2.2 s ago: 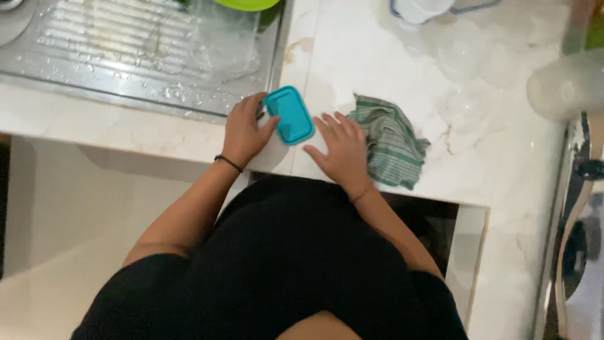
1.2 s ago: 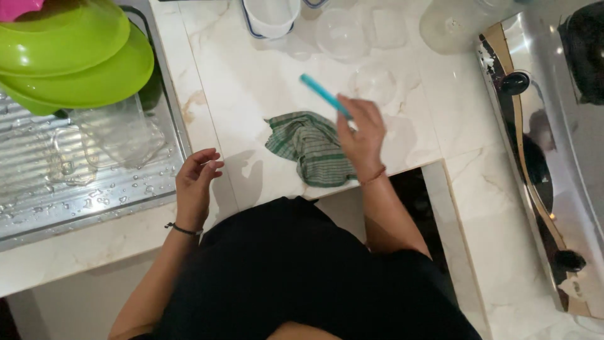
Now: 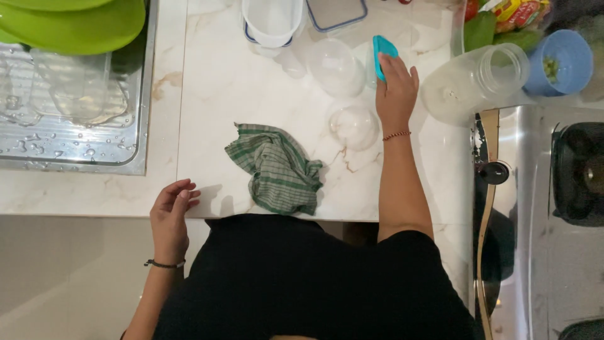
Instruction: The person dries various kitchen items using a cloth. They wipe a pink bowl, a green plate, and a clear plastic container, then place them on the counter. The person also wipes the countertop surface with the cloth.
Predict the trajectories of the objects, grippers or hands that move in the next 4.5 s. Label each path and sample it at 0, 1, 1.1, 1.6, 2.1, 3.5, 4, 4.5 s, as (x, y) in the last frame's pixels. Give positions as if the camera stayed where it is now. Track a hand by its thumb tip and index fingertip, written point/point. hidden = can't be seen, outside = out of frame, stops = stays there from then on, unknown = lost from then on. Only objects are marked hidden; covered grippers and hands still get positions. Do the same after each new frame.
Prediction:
teal rectangular lid: (384, 57) (392, 62) (390, 63) (386, 64) (361, 75) stops
green checked cloth: (277, 170) (277, 170) (277, 170) (277, 170) (277, 170) (263, 164) (264, 166) (281, 161)
left hand: (186, 191)/(187, 181) (185, 183)/(188, 175) (186, 182)/(189, 175) (186, 185)/(189, 178) (105, 174)/(89, 166) outside unknown
right hand: (380, 77)/(380, 56) (389, 69)/(399, 47) (383, 69)/(393, 49) (379, 71)/(387, 53) (273, 166)/(267, 142) (229, 179)/(231, 158) (227, 180)/(230, 160) (266, 164)/(268, 158)

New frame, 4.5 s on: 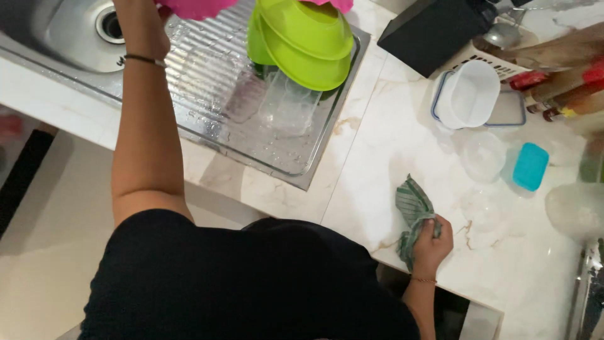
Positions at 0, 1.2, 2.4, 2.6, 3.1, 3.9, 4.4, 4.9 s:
green checked cloth: (415, 219) (387, 209) (381, 194) (371, 218) (425, 263) (422, 231) (429, 209) (395, 236)
pink scalloped bowl: (196, 7) (379, 195) (367, 195) (370, 187) (397, 226) (411, 249) (414, 234) (395, 206)
left hand: outside (352, 190)/(362, 182) (343, 201)/(351, 186) (335, 193)/(344, 182) (346, 214)/(349, 205) (404, 244)/(398, 241) (393, 229)/(382, 243) (357, 214)/(374, 207)
right hand: (429, 221)/(431, 216) (366, 211)/(386, 192) (362, 209)/(378, 183) (352, 250)/(359, 213) (433, 250)/(430, 231) (437, 247)/(452, 222) (447, 219)/(462, 195) (379, 255)/(386, 241)

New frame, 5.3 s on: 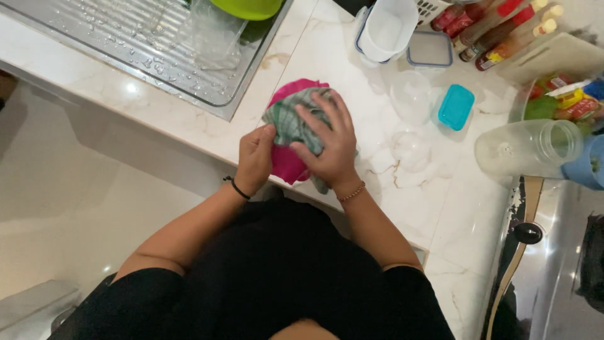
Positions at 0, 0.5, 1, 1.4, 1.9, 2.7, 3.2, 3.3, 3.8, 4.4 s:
green checked cloth: (300, 121) (332, 123) (319, 126) (302, 143) (331, 148) (336, 174) (336, 174) (337, 175) (330, 176) (311, 159)
pink scalloped bowl: (296, 130) (291, 128) (301, 133) (296, 114) (285, 121) (307, 99) (314, 92) (315, 90) (319, 91) (310, 88)
left hand: (268, 128)/(276, 143) (254, 119)/(270, 131) (276, 128)/(278, 147) (264, 127)/(274, 143) (252, 117)/(267, 128) (293, 129)/(290, 124) (304, 128)/(311, 125) (304, 127)/(311, 123) (303, 129)/(308, 123) (258, 91)/(259, 71)
right hand: (292, 143)/(301, 108) (328, 126)/(333, 104) (325, 120)/(323, 97) (288, 158)/(292, 127) (321, 142)/(333, 121) (351, 167)/(352, 148) (347, 165)/(350, 148) (347, 165)/(349, 148) (344, 168)/(347, 150) (330, 154)/(345, 145)

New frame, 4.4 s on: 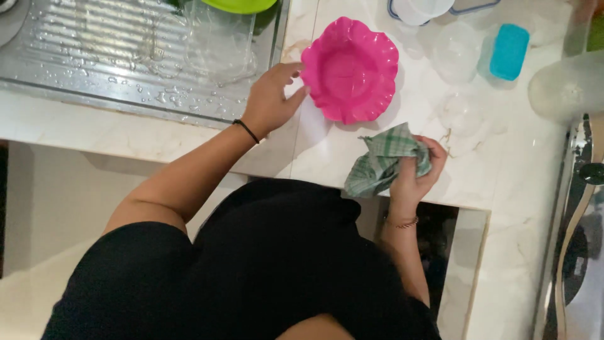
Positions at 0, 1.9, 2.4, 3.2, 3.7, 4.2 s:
green checked cloth: (387, 159) (337, 163) (452, 145) (416, 144) (584, 163) (431, 179)
pink scalloped bowl: hidden outside (379, 124) (425, 136) (435, 161) (462, 162)
left hand: (309, 94)/(305, 70) outside (353, 127)/(359, 107) (388, 153)/(394, 137) (405, 171)/(409, 153) (417, 166)/(425, 159)
right hand: (409, 151)/(423, 138) (347, 161)/(339, 149) (492, 141)/(499, 106) (398, 176)/(410, 143) (600, 194)/outside (422, 203)/(427, 175)

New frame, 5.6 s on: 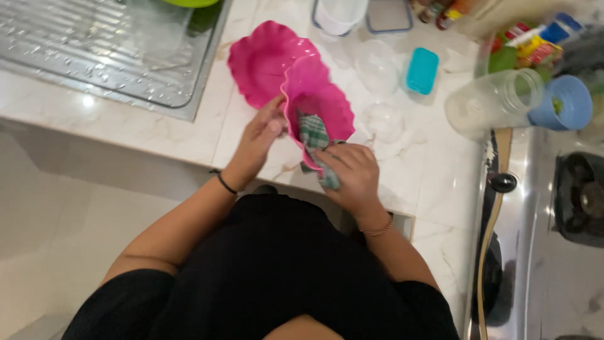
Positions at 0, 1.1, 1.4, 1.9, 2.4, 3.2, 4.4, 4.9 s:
green checked cloth: (318, 146) (328, 122) (362, 130) (315, 132) (331, 137) (333, 138) (322, 169) (324, 168)
pink scalloped bowl: (317, 109) (309, 145) (316, 120) (332, 116) (326, 119) (338, 123) (281, 78) (286, 77)
left hand: (279, 122)/(281, 96) (305, 135)/(311, 140) (277, 114)/(300, 123) (295, 123)/(313, 128) (285, 111)/(308, 112) (303, 126)/(318, 131) (285, 117)/(305, 107) (293, 119)/(308, 101)
right hand: (321, 174)/(317, 151) (332, 142)/(340, 108) (359, 140)/(368, 122) (298, 164)/(302, 135) (329, 151)/(341, 125) (321, 161)/(326, 133) (331, 182)/(330, 156) (331, 180)/(331, 156)

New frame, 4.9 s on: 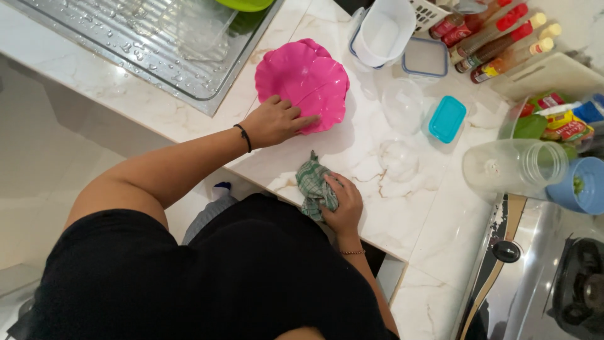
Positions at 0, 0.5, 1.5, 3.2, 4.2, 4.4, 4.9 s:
green checked cloth: (316, 186) (317, 187) (306, 181) (306, 172) (277, 143) (332, 138) (311, 163)
pink scalloped bowl: (305, 66) (306, 73) (274, 37) (304, 55) stops
pink scalloped bowl: (301, 89) (300, 82) (303, 47) (305, 52) stops
lime green plate: hidden hidden outside outside (307, 159) (298, 171) (336, 195)
left hand: (298, 131)/(316, 117) (292, 126)/(304, 117) (264, 74)/(282, 53) outside (258, 169)/(271, 158) (256, 172)/(273, 166) (281, 184)/(296, 178)
right hand: (321, 200)/(326, 176) (321, 199)/(327, 175) (307, 194)/(316, 173) (313, 181)/(318, 164) (256, 178)/(266, 138) (298, 157)/(327, 128) (279, 191)/(293, 154)

